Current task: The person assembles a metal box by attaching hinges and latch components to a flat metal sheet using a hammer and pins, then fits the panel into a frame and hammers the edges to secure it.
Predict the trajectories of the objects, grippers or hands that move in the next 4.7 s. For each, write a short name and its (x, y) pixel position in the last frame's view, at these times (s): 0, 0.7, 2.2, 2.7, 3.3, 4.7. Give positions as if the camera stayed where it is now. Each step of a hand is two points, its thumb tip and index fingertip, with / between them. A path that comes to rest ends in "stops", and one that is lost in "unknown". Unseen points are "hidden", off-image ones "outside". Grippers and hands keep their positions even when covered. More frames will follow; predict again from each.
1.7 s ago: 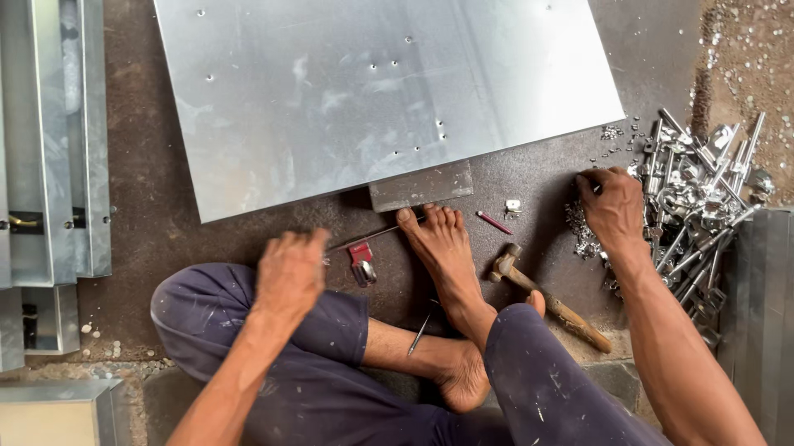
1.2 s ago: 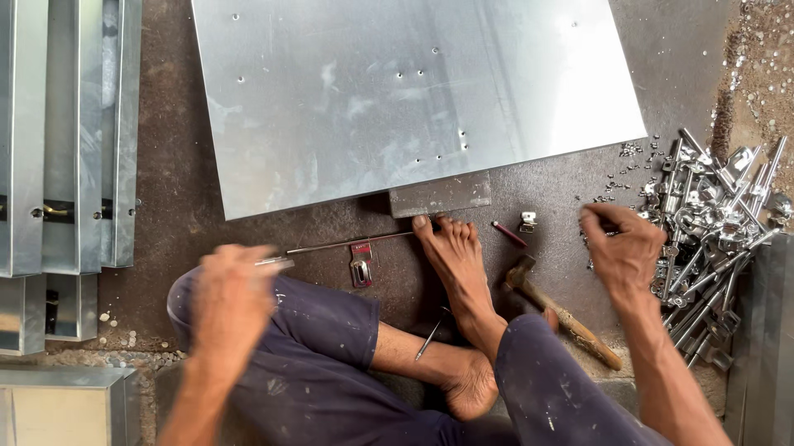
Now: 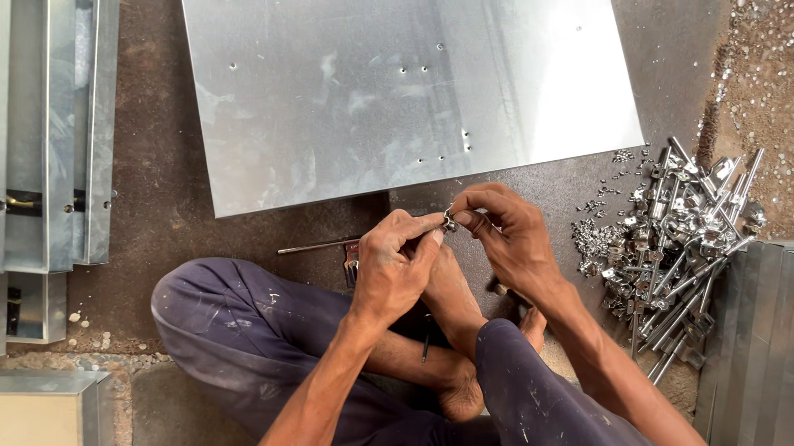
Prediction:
galvanized sheet metal panel: (412, 84) (412, 84) (398, 88) (383, 55) (362, 31) (354, 75)
wooden-handled hammer: (511, 292) (511, 292) (511, 292) (511, 292) (511, 292) (548, 306)
small metal latch clip: (448, 222) (427, 149) hidden hidden hidden hidden
left hand: (438, 233)/(441, 215) (414, 150)/(411, 142) (339, 200)/(347, 193) (412, 146)/(422, 147) (396, 136)/(391, 141) (400, 204)/(392, 186)
right hand: (456, 216)/(453, 206) (445, 147)/(444, 137) (461, 157)/(471, 186) (453, 210)/(454, 170) (473, 158)/(478, 140) (564, 332)/(575, 316)

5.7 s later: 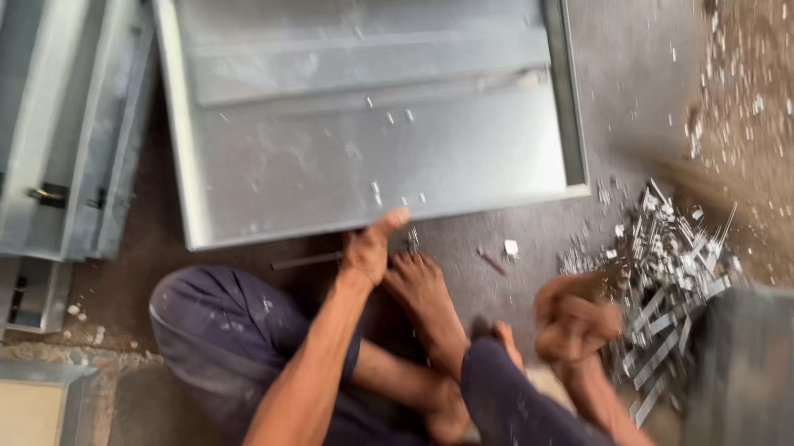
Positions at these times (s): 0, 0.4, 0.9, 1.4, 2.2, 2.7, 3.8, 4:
galvanized sheet metal panel: (375, 105) (380, 123) (415, 101) (442, 92) (442, 96) (444, 102) stops
wooden-handled hammer: (633, 235) (528, 154) (570, 145) (505, 227) (633, 274) (500, 247) (573, 312) (573, 312)
small metal bracket: (510, 249) (510, 249) (510, 249) (510, 249) (510, 249) (510, 249) (491, 249) (492, 247)
left hand: (403, 218)/(388, 201) (395, 219)/(391, 209) (434, 209)/(423, 211) (426, 206)/(406, 184) (421, 207)/(401, 189) (424, 212)/(406, 193) (492, 259)/(487, 241) (496, 254)/(488, 243)
right hand: (576, 312)/(548, 309) (494, 232)/(515, 228) (533, 207)/(544, 210) (518, 287)/(517, 295) (523, 309)/(517, 315) (511, 299)/(510, 304) (595, 228)/(598, 224) (588, 231)/(588, 233)

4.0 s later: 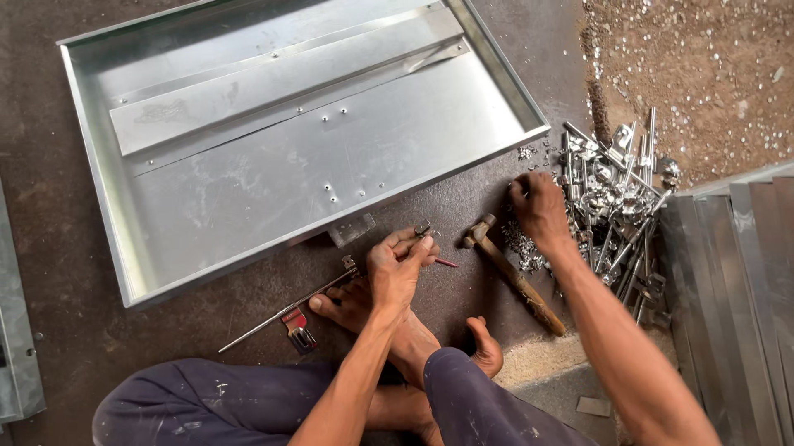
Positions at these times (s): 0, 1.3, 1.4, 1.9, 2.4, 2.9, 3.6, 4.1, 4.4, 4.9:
galvanized sheet metal panel: (298, 124) (298, 124) (298, 124) (298, 124) (298, 124) (298, 124) (284, 99) (263, 39) outside (233, 140)
small metal bracket: (424, 232) (417, 239) (416, 239) (411, 245) (377, 252) (371, 257) (385, 246) (248, 76) outside hidden
left hand: (429, 238)/(420, 228) (420, 251)/(421, 247) (416, 250)/(418, 246) (412, 256)/(414, 252) (375, 261)/(377, 254) (369, 264)/(372, 255) (334, 229)/(324, 208) unknown
right hand: (516, 179)/(518, 181) (432, 254)/(432, 243) (433, 254)/(431, 242) (427, 259)/(425, 251) (432, 240)/(432, 227) (398, 251)/(393, 244) (406, 247)/(398, 234) (285, 103)/(295, 83) outside (371, 167)/(354, 163)

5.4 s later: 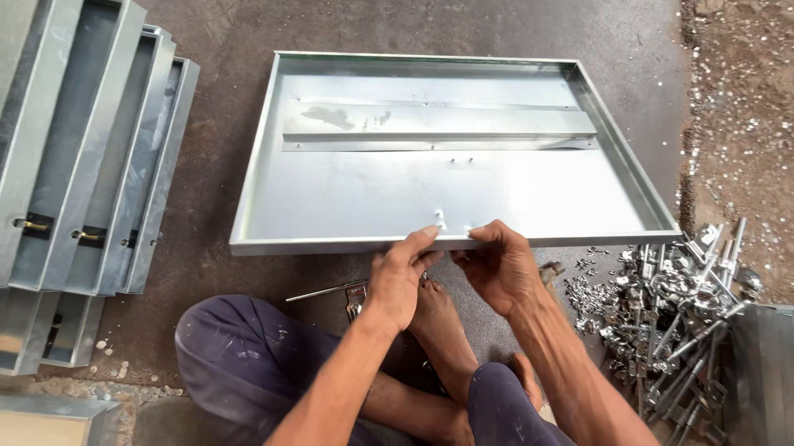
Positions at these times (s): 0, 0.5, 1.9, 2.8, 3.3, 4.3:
galvanized sheet metal panel: (440, 149) (437, 156) (448, 163) (447, 163) (443, 164) (450, 143)
wooden-handled hammer: (550, 279) hidden (501, 265) (672, 377) (567, 304) (574, 304)
left hand: (421, 232)/(426, 224) (433, 257)/(430, 247) (438, 269)/(434, 252) (436, 266)/(429, 256) (444, 253)/(441, 249) (426, 230)/(445, 238)
right hand: (476, 231)/(477, 232) (509, 244)/(528, 235) (514, 316)/(513, 332) (527, 336)/(529, 327) (582, 345)/(593, 340) (465, 238)/(472, 211)

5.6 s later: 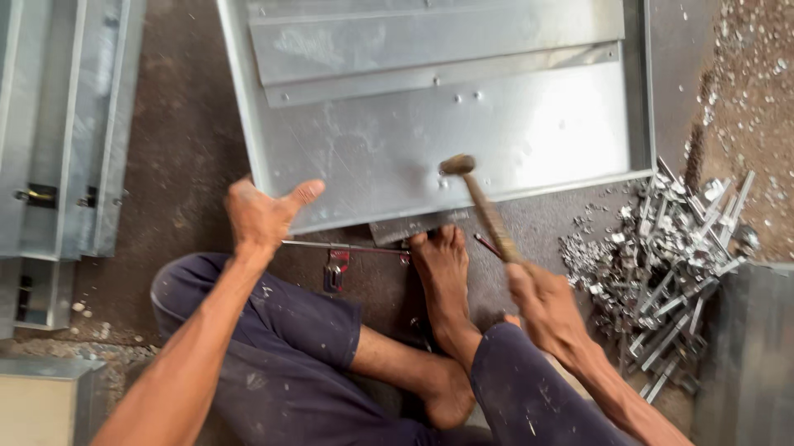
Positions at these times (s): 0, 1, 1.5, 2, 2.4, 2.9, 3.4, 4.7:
galvanized sheet metal panel: (440, 89) (425, 99) outside (488, 61) (481, 63) (450, 123) stops
wooden-handled hammer: (488, 219) (543, 281) (563, 284) stops
metal latch rod: (347, 248) (347, 248) (347, 248) (347, 248) (347, 248) (243, 269) (245, 191) (392, 84)
small metal bracket: hidden hidden outside (306, 16) (303, 14) (354, 106) (354, 106) hidden
small metal latch clip: hidden hidden hidden (330, 48) (328, 45) (369, 141) (369, 141) hidden
left hand: (320, 188)/(289, 187) (320, 189)/(252, 137) outside (376, 273)/(371, 245) (386, 289)/(401, 265) (306, 234)/(307, 220) (251, 149)/(249, 143) (427, 103)/(425, 94)
right hand: (520, 273)/(523, 294) (552, 308)/(556, 310) (469, 301)/(468, 286) (537, 250)/(532, 233) (544, 195)/(529, 202) (507, 312)/(503, 324) (615, 200)/(617, 199) (466, 72)/(463, 76)

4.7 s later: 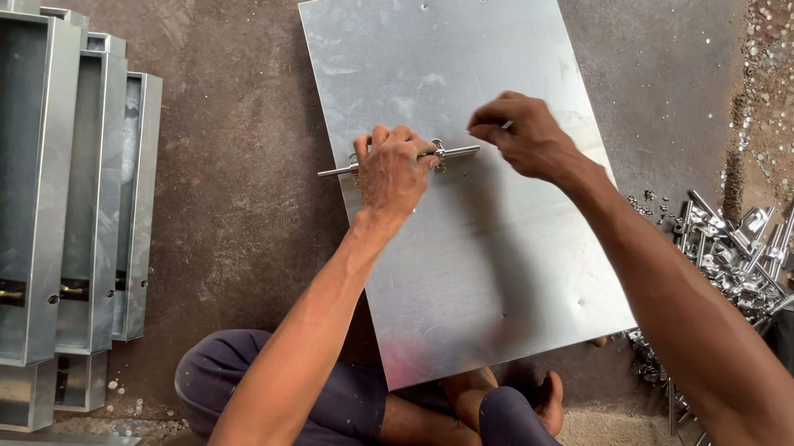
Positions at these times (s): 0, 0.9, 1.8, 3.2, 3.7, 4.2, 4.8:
galvanized sheet metal panel: (469, 167) (469, 167) (469, 167) (522, 201) (501, 151) (408, 181) (386, 128)
metal latch rod: (399, 161) (392, 159) (395, 155) (552, 39) (510, 202) (486, 296) (452, 216)
rectangular steel anvil block: (434, 333) (434, 333) (434, 333) (434, 333) (434, 333) (433, 320) (431, 306)
left hand: (438, 160)/(435, 151) (432, 155)/(435, 141) (432, 152)/(436, 141) (489, 317)/(464, 82) (452, 314)/(511, 283) (417, 288)/(418, 273) (409, 159)/(412, 146)
right hand: (474, 129)/(472, 131) (458, 106)/(460, 109) (438, 156)/(440, 158) (603, 80)/(592, 40) (586, 188)/(544, 161) (503, 237)/(451, 223) (425, 307)/(449, 232)

